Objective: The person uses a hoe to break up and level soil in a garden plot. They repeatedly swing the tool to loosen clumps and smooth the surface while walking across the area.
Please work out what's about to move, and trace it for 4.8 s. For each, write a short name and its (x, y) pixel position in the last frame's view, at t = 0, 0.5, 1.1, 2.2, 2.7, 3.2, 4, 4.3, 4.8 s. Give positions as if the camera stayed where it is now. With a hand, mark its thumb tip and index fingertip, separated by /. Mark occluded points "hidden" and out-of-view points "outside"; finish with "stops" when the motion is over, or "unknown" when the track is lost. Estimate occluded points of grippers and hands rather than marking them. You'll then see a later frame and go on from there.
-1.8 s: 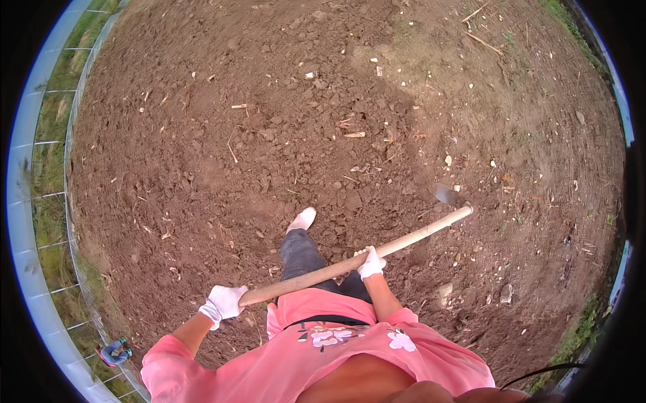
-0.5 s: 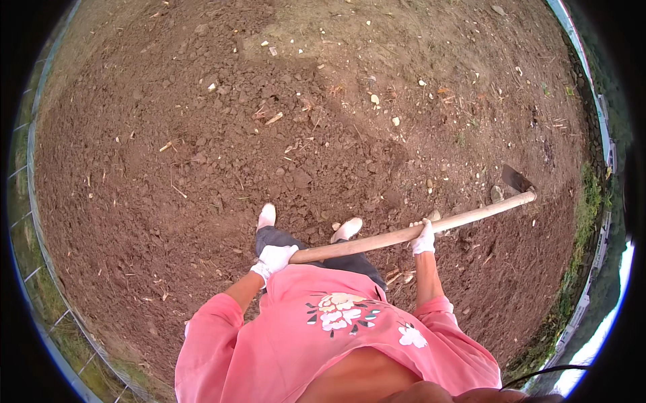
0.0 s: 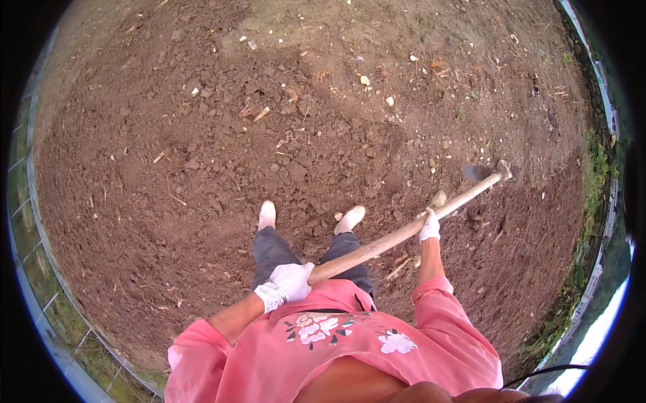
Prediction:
long wooden-handled hoe: (419, 225) (388, 246) (411, 215) (411, 194) (376, 206) (436, 120) (383, 151) (452, 116) (325, 219)
left hand: (307, 284)/(306, 274) (259, 284)/(257, 275) (301, 290)/(296, 279) (319, 278)/(315, 268) (274, 298)/(267, 290) (341, 239)/(335, 226) (283, 261)/(279, 255) (368, 227)/(363, 219) (253, 321)/(248, 313)
right hand: (426, 207)/(424, 211) (391, 234)/(391, 237) (419, 195)/(417, 200) (422, 172)/(419, 177) (374, 196)/(373, 201) (446, 95)/(444, 100) (379, 140)/(380, 145) (452, 100)/(452, 106) (317, 219)/(318, 221)

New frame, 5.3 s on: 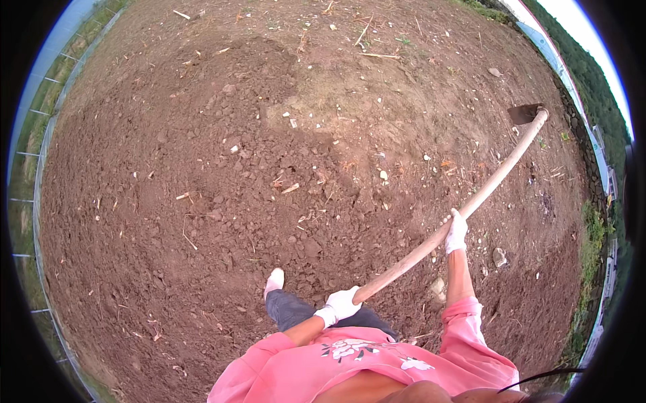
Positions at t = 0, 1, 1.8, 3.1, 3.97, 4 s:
long wooden-handled hoe: (461, 214) (452, 223) (397, 283) (435, 312) (397, 294) (397, 297)
left hand: (363, 300)/(359, 293) (352, 324)/(350, 313) (312, 354)/(305, 345) (322, 325)/(318, 318) (296, 349)/(293, 338) (292, 352)/(289, 341)
right hand: (453, 209)/(452, 214) (430, 232)/(431, 234) (378, 288)/(378, 290) (415, 307)/(414, 309) (376, 295)/(375, 297) (375, 299)/(373, 301)

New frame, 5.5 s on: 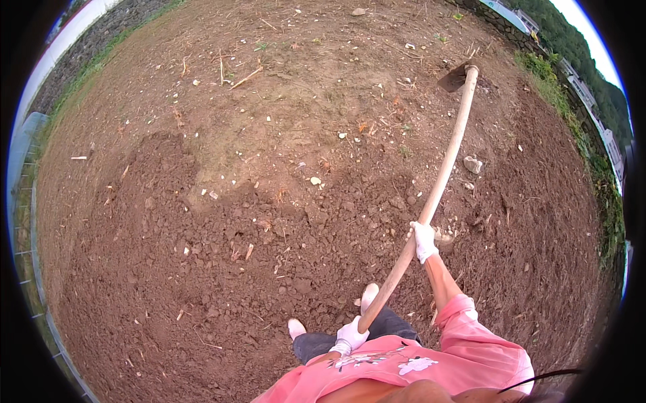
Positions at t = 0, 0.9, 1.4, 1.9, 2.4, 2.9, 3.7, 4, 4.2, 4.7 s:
long wooden-handled hoe: (433, 201) (389, 240) (400, 158) (368, 245) (460, 159) (404, 268) (505, 200) (424, 271) (425, 283) (513, 210)
left hand: (368, 330)/(363, 321) (366, 357)/(357, 351) (378, 284)/(368, 281) (374, 355)/(365, 351) (416, 299)/(411, 289) (357, 366)/(348, 361) (436, 300)/(429, 290) (359, 355)/(352, 347) (351, 368)/(346, 362) (433, 304)/(430, 295)
right hand: (411, 225)/(413, 226) (377, 264)/(378, 265) (387, 174)/(388, 177) (360, 265)/(362, 266) (444, 172)/(447, 175) (388, 281)/(388, 284) (493, 201)/(492, 204) (406, 279)/(406, 280) (403, 297)/(404, 299) (500, 213)/(500, 215)

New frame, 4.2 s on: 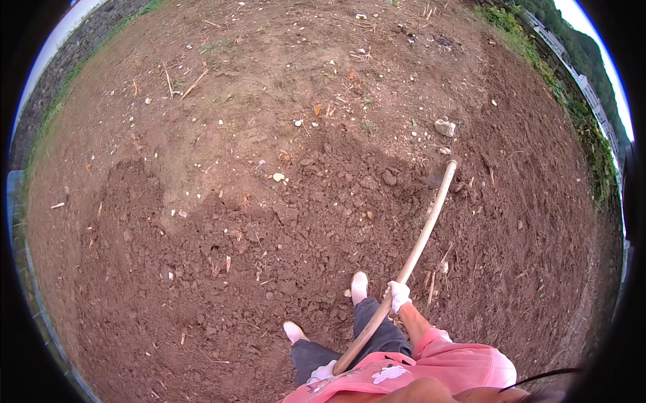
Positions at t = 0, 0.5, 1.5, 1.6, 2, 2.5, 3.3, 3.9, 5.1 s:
long wooden-handled hoe: (408, 269) (495, 178) (495, 177) (497, 156) (408, 214) (407, 232) (386, 220) (438, 139) (402, 104)
left hand: (345, 371)/(339, 365) (418, 297)/(413, 286) (388, 311)/(386, 299) (404, 288)/(399, 276) (394, 318)/(386, 315) (367, 349)/(361, 341) (367, 336)/(358, 332) (381, 295)/(374, 287) (385, 260)/(375, 254)
right hand: (388, 287)/(389, 288) (481, 182)/(480, 184) (466, 201)/(464, 203) (476, 167)/(475, 169) (397, 221)/(398, 223) (393, 250)/(393, 251) (375, 238)/(375, 240) (415, 173)/(415, 175) (387, 129)/(388, 132)

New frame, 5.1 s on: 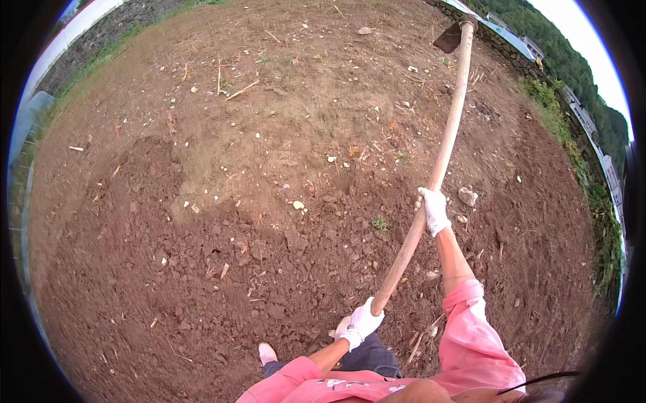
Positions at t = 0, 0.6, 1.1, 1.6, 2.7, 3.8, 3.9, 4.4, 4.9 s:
long wooden-handled hoe: (440, 169) (375, 280) (403, 246) (323, 347) (184, 375) (188, 241) (188, 228) (155, 245) (133, 256)
left hand: (383, 312)/(376, 304) (351, 387)/(344, 379) (342, 346)/(336, 339) outside unknown
right hand: (421, 190)/(421, 193) (361, 300)/(363, 301) (393, 242)/(395, 246) (311, 350)/(311, 355) (198, 351)/(199, 356) (388, 373)/(386, 373) (393, 366)/(390, 366) (381, 334)/(379, 334) (385, 337)/(382, 337)

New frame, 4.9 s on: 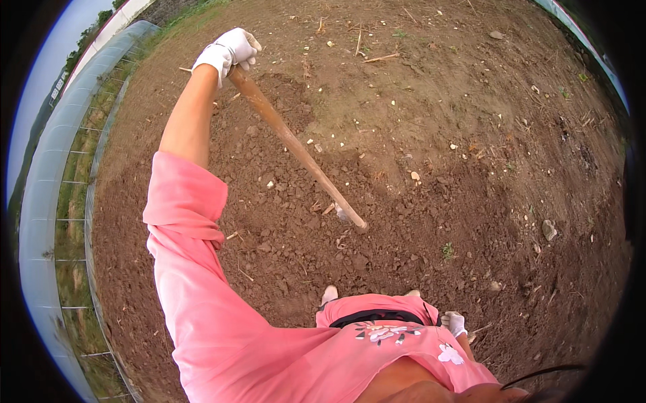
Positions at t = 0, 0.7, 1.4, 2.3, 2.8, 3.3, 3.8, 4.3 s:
long wooden-handled hoe: (303, 158) (328, 148) (355, 149) (271, 217) (250, 298) (332, 293) (410, 144) (367, 264)
left hand: (255, 51)/(257, 50) (316, 30)/(315, 34) (350, 26)/(346, 34) (186, 141)/(191, 145) (192, 333)/(193, 328) (244, 390)/(248, 388) (352, 280)/(349, 271) (323, 367)/(319, 366)
right hand: (448, 314)/(446, 313) (445, 316)/(441, 319) (464, 314)/(461, 317) (449, 260)/(446, 264) (331, 257)/(339, 267) (346, 273)/(348, 275) (427, 107)/(428, 112) (368, 259)/(369, 260)

